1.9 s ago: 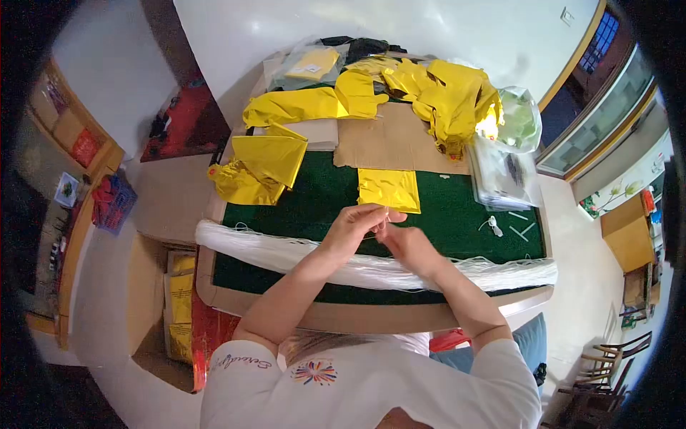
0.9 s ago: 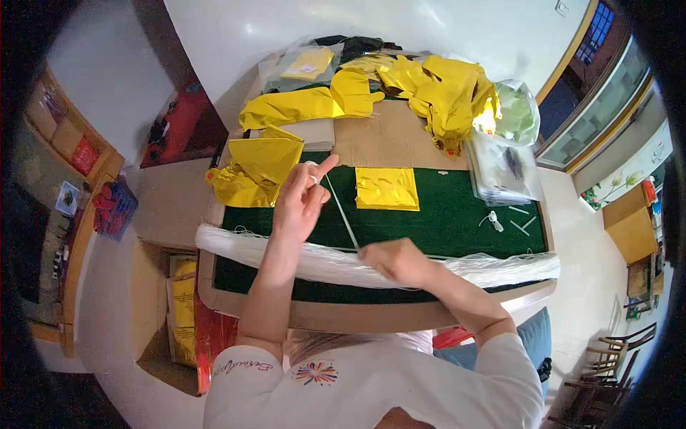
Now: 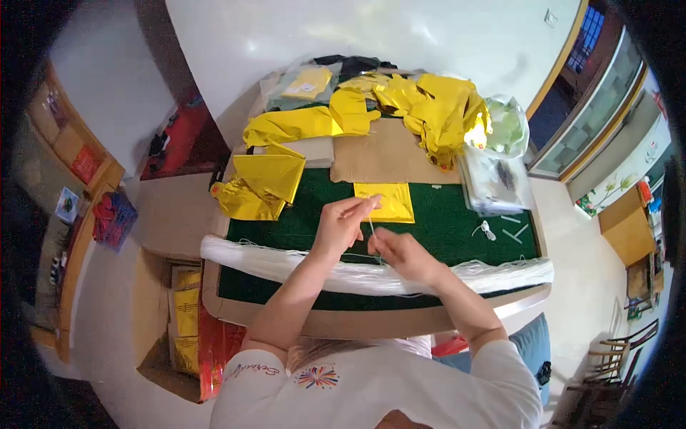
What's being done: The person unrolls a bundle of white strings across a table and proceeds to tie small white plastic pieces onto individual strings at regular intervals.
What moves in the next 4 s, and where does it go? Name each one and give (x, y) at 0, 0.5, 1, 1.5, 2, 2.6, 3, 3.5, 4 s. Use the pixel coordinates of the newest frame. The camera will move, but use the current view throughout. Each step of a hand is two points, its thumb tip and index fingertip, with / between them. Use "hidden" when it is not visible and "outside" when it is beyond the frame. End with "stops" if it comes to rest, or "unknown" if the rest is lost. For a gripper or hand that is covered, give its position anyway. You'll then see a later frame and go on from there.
white string wound into a small coil: (372, 223) (382, 220) (388, 227) (362, 211) (343, 225) (358, 220) (338, 229) (342, 211) (335, 209)
left hand: (372, 202)/(378, 201) (359, 207)/(377, 214) (380, 224)/(390, 222) (349, 201)/(365, 193) (340, 194)/(346, 187) (356, 203)/(363, 192) (282, 174)/(292, 163) (342, 195)/(351, 184) (336, 196)/(348, 189)
right hand: (373, 246)/(374, 250) (395, 214)/(395, 216) (405, 219)/(401, 223) (372, 238)/(369, 242) (378, 281)/(374, 278) (369, 270)/(366, 270) (456, 320)/(441, 298) (348, 253)/(347, 256) (353, 266)/(348, 262)

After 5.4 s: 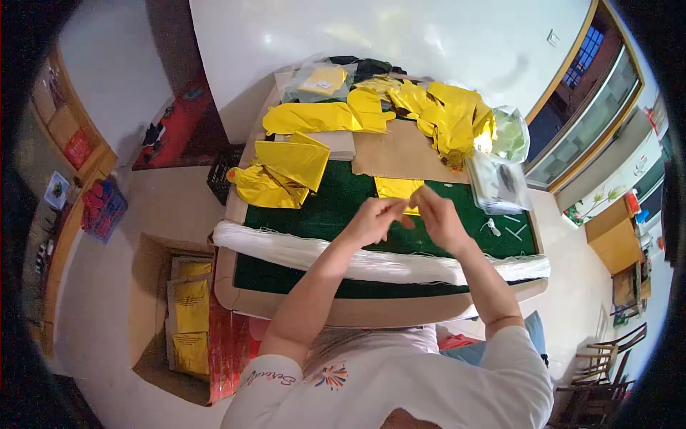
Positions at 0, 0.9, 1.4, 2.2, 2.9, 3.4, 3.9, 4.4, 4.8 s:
white string wound into a small coil: (406, 205) (407, 208) (406, 208) (404, 220) (406, 206) (425, 233) (419, 231) (404, 204) (415, 206)
left hand: (403, 204)/(411, 204) (408, 207)/(417, 212) (405, 205)/(411, 216) (403, 212)/(409, 220) (402, 209)/(403, 209) (419, 231)/(420, 227) (408, 228)/(409, 222) (395, 210)/(393, 206) (404, 209)/(406, 206)
right hand: (421, 207)/(415, 203) (423, 201)/(412, 198) (412, 211)/(407, 203) (411, 223)/(415, 217) (414, 212)/(414, 211) (415, 217)/(414, 212) (417, 217)/(418, 212) (408, 231)/(408, 226) (409, 218)/(409, 211)

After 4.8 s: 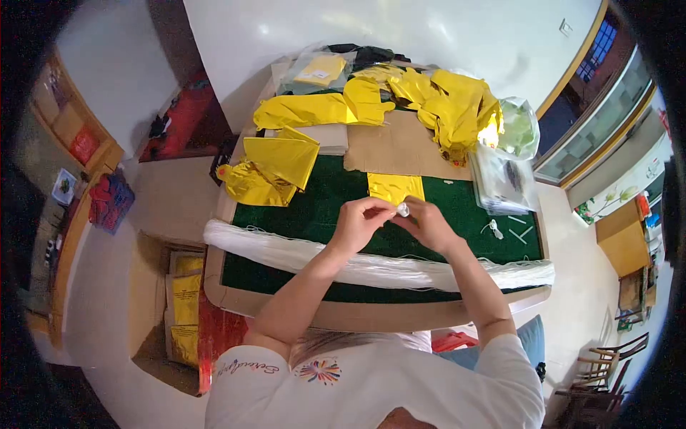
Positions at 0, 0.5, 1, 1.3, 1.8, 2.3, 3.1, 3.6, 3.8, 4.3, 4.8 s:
white string wound into a small coil: (403, 209) (407, 228) (408, 225) (388, 219) (403, 230) (406, 212) (406, 218) (408, 250) (409, 247) (506, 224) (506, 224)
left hand: (391, 212)/(393, 209) (396, 225)/(397, 221) (398, 222)/(397, 219) (385, 215)/(380, 211) (395, 223)/(393, 218) (401, 230)/(398, 226) (407, 234)/(406, 228) (406, 238)/(405, 242) (406, 240)/(409, 246) (402, 227)/(405, 231) (397, 219)/(401, 223)
right hand: (397, 221)/(397, 213) (404, 207)/(404, 201) (407, 212)/(407, 206) (398, 231)/(397, 226) (401, 226)/(402, 220) (411, 214)/(413, 212) (413, 219)/(413, 217) (414, 249)/(415, 245) (417, 251)/(414, 243) (507, 222)/(509, 221) (507, 221)/(509, 222)

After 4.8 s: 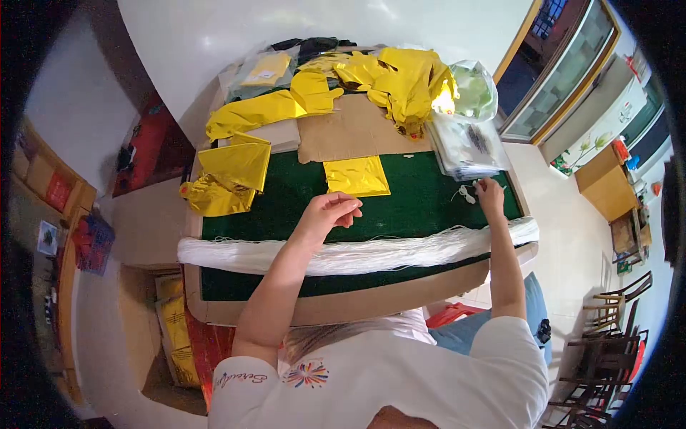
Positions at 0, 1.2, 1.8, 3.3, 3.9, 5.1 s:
white string wound into a small coil: hidden (373, 228) (363, 215) (334, 216) (369, 209) (351, 210)
left hand: (354, 202)/(360, 205) (368, 214)/(381, 206) (366, 225)/(373, 220) (335, 181)/(348, 174) (365, 212)/(379, 224) (342, 187)/(357, 189)
right hand: (477, 185)/(480, 185) (377, 179)/(350, 195) (369, 205)/(366, 208) (351, 246)/(343, 241) (371, 209)/(370, 205) (365, 218)/(360, 219)

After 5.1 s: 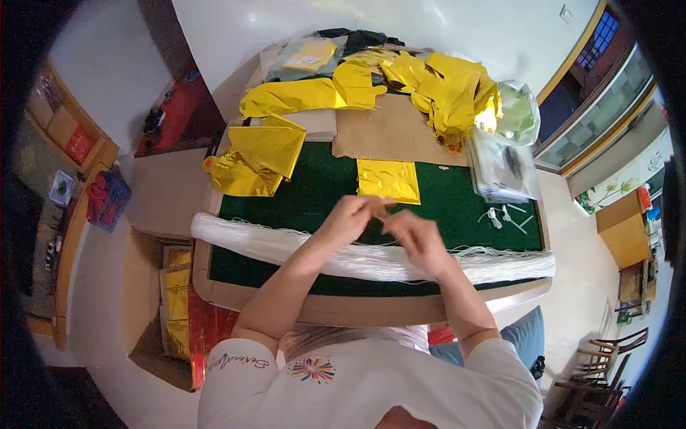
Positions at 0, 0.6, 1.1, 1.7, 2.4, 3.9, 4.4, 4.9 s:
white string wound into a small coil: (381, 217) (389, 212) (382, 193) (389, 216) (381, 218) (393, 202) (390, 200) (401, 224)
left hand: (376, 191)/(391, 195) (388, 211)/(392, 219) (382, 200)/(399, 195) (386, 211)/(385, 226) (382, 205)/(378, 210) (382, 204)/(383, 202) (381, 203)/(382, 202) (392, 223)/(394, 219)
right hand: (394, 228)/(389, 227) (399, 220)/(392, 218) (394, 219)/(391, 218) (395, 218)/(396, 210) (383, 231)/(388, 217) (391, 226)/(392, 220) (393, 219)/(393, 211) (402, 220)/(405, 217)

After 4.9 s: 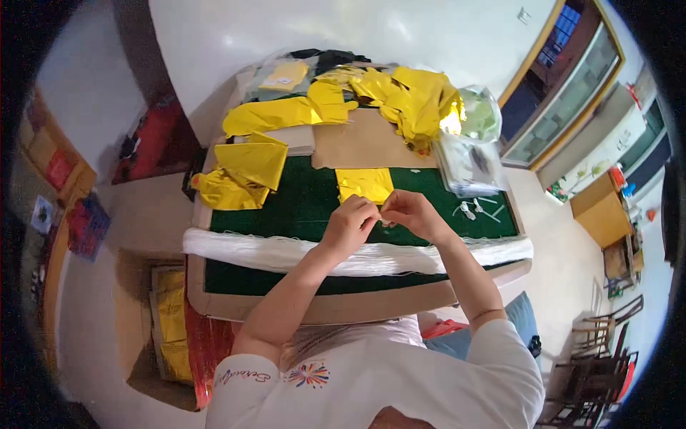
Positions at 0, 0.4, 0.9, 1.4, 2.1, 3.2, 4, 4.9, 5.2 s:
white string wound into a small coil: (384, 220) (494, 201) (487, 206) stops
white string: hidden hidden hidden hidden hidden hidden (381, 225) (362, 206) (345, 196)
small white plastic tube: (488, 199) (488, 199) (488, 199) (491, 199) (494, 199) (501, 205) (499, 197) stops
left hand: (376, 219)/(377, 214) (366, 206)/(368, 201) (364, 206)/(368, 202) (365, 208)/(367, 204) (366, 210)/(366, 206) (366, 211)/(366, 208) (379, 219)/(377, 214) (355, 192)/(364, 194) (322, 174)/(325, 175)
right hand: (384, 215)/(386, 213) (493, 198)/(494, 196) (500, 224)/(499, 222) (502, 213)/(499, 202) (496, 205)/(499, 199) (497, 202)/(500, 195) (374, 215)/(374, 212) (370, 223)/(365, 216) (370, 220)/(369, 219)

